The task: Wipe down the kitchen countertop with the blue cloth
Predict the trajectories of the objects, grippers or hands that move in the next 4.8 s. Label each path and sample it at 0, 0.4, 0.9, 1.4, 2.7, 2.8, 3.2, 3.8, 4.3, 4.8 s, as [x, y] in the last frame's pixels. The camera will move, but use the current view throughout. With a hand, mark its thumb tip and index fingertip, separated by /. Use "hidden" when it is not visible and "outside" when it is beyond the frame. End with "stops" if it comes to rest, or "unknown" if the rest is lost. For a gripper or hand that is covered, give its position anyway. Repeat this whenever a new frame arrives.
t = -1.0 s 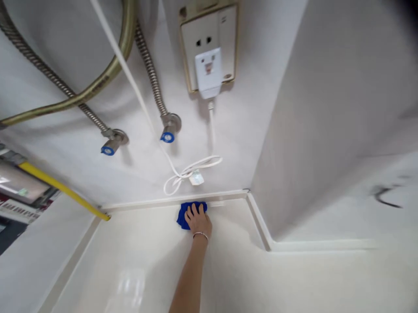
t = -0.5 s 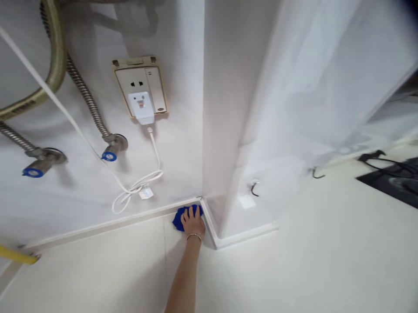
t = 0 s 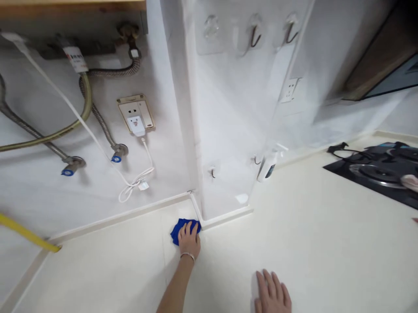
blue cloth: [185, 231] [231, 285] outside outside [182, 210] [182, 215] [212, 268] outside outside hidden
left hand: [195, 236]/[197, 224] [246, 310]/[249, 288] outside outside/[222, 296] [191, 205]/[191, 202] [193, 211]/[192, 207] [232, 273]/[231, 259] outside outside outside

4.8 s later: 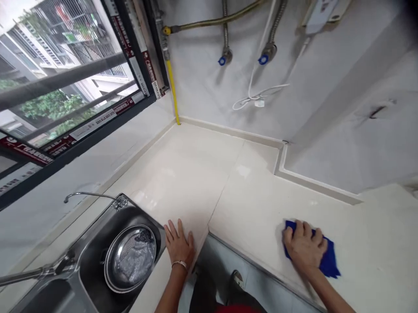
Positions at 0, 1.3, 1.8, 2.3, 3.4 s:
blue cloth: hidden [160, 209] [134, 190] [130, 188] [137, 199]

